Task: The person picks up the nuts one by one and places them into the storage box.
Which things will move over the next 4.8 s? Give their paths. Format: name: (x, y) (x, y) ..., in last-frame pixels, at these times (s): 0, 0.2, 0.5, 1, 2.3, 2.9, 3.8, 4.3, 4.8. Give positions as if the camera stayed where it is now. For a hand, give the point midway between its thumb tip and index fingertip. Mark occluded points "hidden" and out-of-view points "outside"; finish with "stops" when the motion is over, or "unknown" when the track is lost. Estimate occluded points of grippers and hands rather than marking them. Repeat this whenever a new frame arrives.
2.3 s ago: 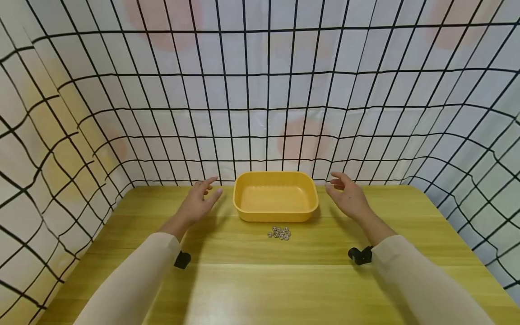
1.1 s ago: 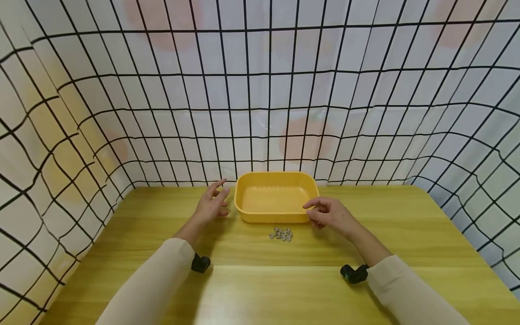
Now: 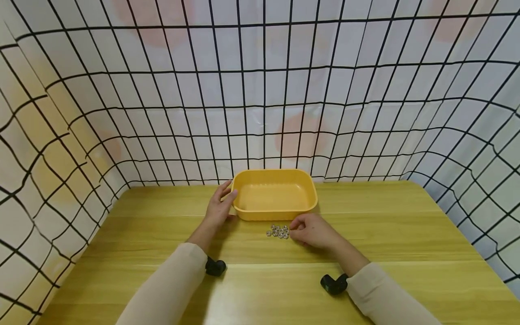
small silver hex nut: hidden hidden (288, 231) (287, 231) (277, 205) (279, 188) stops
right hand: (293, 232) (292, 233) (291, 234) (291, 234) (280, 207) (282, 190) (280, 191) (278, 185) (275, 178)

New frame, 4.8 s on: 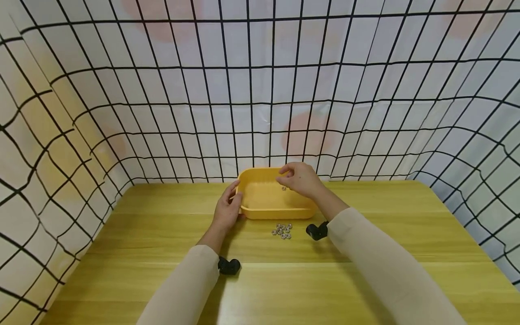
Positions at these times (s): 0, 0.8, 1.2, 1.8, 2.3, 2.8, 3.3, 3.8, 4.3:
small silver hex nut: (289, 237) (289, 237) (289, 237) (289, 237) (289, 237) (288, 236) (289, 236) (290, 227) (293, 212)
right hand: (281, 177) (291, 209) (298, 223) (296, 233) (291, 236) (290, 238) (291, 239) (294, 229) (297, 214)

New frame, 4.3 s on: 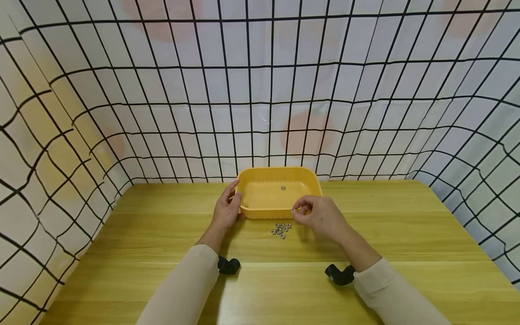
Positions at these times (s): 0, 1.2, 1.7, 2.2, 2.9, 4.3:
small silver hex nut: (292, 211) (291, 187) (286, 187) (284, 189) (282, 195) (282, 195)
right hand: (297, 213) (293, 188) (290, 188) (287, 187) (286, 184) (290, 220)

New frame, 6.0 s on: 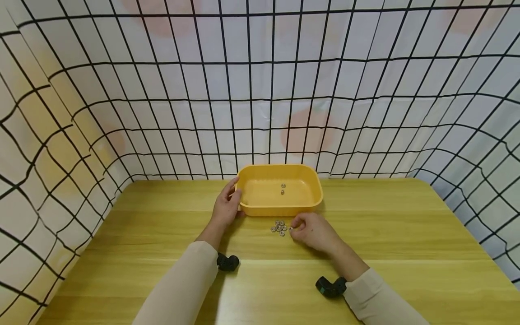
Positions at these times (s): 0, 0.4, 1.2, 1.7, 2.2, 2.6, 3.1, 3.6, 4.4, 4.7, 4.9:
small silver hex nut: (291, 228) (291, 229) (291, 224) (294, 212) (294, 193) (291, 186) (289, 188) (290, 195) stops
right hand: (294, 231) (294, 232) (296, 226) (297, 216) (297, 194) (294, 188) (294, 187) (291, 176) (287, 208) (289, 224) (288, 232)

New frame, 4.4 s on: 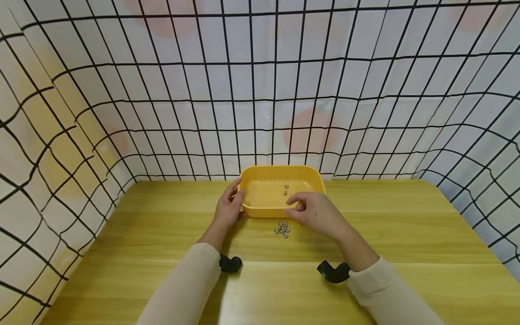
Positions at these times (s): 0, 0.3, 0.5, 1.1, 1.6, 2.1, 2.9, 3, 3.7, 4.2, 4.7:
small silver hex nut: (286, 236) (286, 236) (286, 236) (286, 236) (285, 237) (284, 237) (285, 232) (285, 231) (296, 212) (295, 193) (292, 188)
right hand: (289, 210) (292, 226) (291, 233) (290, 238) (288, 240) (287, 241) (289, 236) (290, 234) (300, 216) (299, 195) (296, 188)

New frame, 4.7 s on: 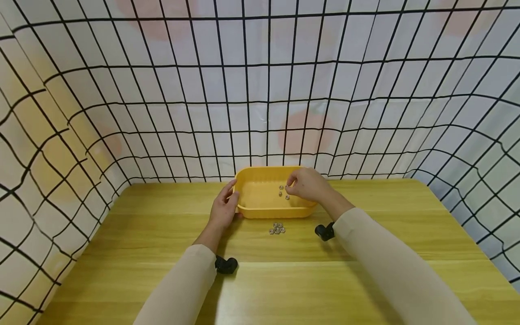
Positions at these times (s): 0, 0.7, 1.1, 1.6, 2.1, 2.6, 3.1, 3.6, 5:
right hand: (291, 189) (288, 190) (290, 188) (281, 184) (278, 206) (287, 219) (284, 228) (285, 232) (285, 235)

